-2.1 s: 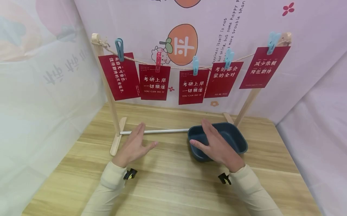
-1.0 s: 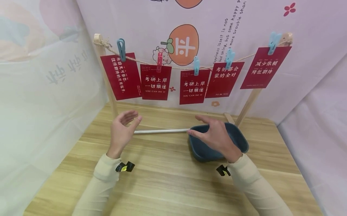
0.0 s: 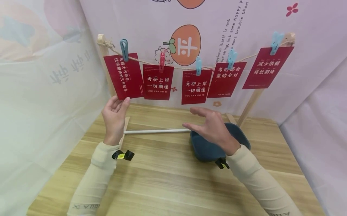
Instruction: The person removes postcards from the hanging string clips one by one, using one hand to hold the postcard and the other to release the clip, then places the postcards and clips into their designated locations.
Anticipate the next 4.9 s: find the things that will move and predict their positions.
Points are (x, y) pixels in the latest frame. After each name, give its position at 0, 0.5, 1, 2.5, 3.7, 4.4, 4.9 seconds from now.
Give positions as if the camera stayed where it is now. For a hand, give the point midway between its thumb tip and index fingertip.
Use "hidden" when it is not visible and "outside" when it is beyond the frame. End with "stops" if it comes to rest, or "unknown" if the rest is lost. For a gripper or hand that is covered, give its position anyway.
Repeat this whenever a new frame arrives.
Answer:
left hand: (130, 96) (124, 94) (123, 94) stops
right hand: (190, 118) (185, 113) (173, 106) (140, 76) (127, 45) (124, 48) (124, 44)

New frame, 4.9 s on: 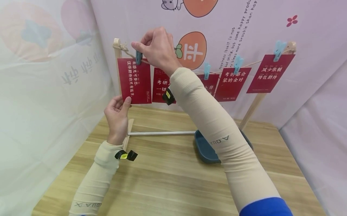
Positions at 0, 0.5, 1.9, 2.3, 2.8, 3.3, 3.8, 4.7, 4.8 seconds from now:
red postcard with sideways text: (135, 81) (135, 82) (137, 86) (137, 88) (137, 92) (138, 96) (138, 99) (139, 106) (139, 106)
dark teal clip: (139, 55) (141, 50) (147, 49) (152, 53) (154, 60) (160, 69) (165, 77) (173, 90) (175, 93)
left hand: (132, 95) (132, 97) (133, 100) (134, 102) (133, 105) (134, 108) (134, 111) (135, 117) (136, 118)
right hand: (139, 47) (141, 41) (148, 44) (153, 47) (155, 55) (162, 64) (167, 73) (174, 86) (176, 88)

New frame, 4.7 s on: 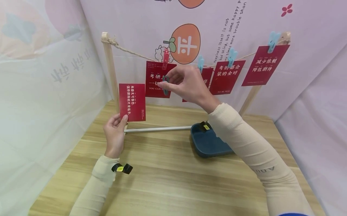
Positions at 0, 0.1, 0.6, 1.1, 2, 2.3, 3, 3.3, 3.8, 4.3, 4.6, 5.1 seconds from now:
red postcard with sideways text: (132, 103) (133, 103) (136, 105) (139, 106) (140, 105) (141, 104) (143, 104) (144, 105) (144, 107) (145, 108) stops
dark teal clip: (165, 86) (168, 88) (176, 95) (186, 104) (200, 118) (203, 122) (205, 128) (203, 131) (203, 135) (203, 138) (204, 139) (203, 142)
left hand: (129, 114) (129, 115) (132, 117) (134, 116) (136, 114) (137, 113) (140, 112) (141, 113) (141, 113) stops
right hand: (166, 82) (169, 84) (177, 92) (187, 101) (200, 117) (203, 121) (206, 130) (205, 133) (204, 135) (204, 138) (204, 140) (204, 142)

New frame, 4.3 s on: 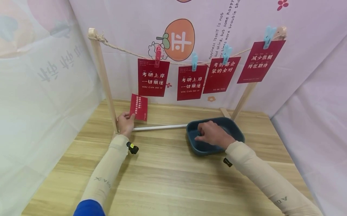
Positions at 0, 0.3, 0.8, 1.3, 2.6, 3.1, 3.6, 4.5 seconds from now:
red postcard with sideways text: (139, 107) (139, 108) (138, 109) (138, 111) (138, 114) stops
dark teal clip: (199, 137) (199, 138) (199, 141) (199, 143) (198, 146) stops
left hand: (136, 114) (137, 114) (137, 114) (136, 116) (138, 112) (141, 109) (144, 108) (145, 102)
right hand: (200, 137) (200, 138) (200, 141) (200, 142) (198, 134) (197, 131) (197, 128) (196, 120)

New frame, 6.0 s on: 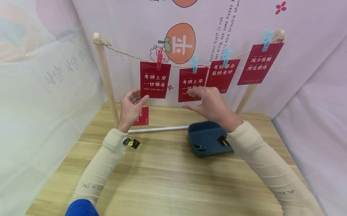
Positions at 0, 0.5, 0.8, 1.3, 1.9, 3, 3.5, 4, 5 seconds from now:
pinkish red clip: (159, 60) (159, 60) (159, 60) (159, 60) (160, 60) (160, 60) (161, 59) (163, 57) (165, 56)
right hand: (188, 100) (178, 87) (172, 78) (168, 62) (162, 54) (158, 57) (158, 56) (161, 53) (165, 51)

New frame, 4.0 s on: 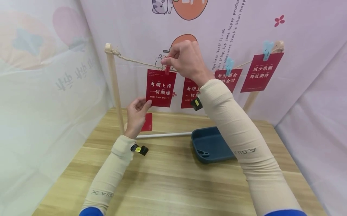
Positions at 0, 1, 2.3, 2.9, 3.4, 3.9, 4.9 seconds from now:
red YOU CAN DO IT postcard: (160, 89) (158, 89) (160, 91) (159, 93) (159, 96) (159, 98) (162, 104)
pinkish red clip: (168, 65) (171, 64) (180, 87) (185, 98) (189, 106) (192, 113) (202, 125)
left hand: (154, 99) (152, 99) (156, 102) (155, 104) (154, 106) (155, 108) (158, 113)
right hand: (167, 61) (171, 60) (179, 86) (185, 97) (189, 105) (193, 112) (202, 126)

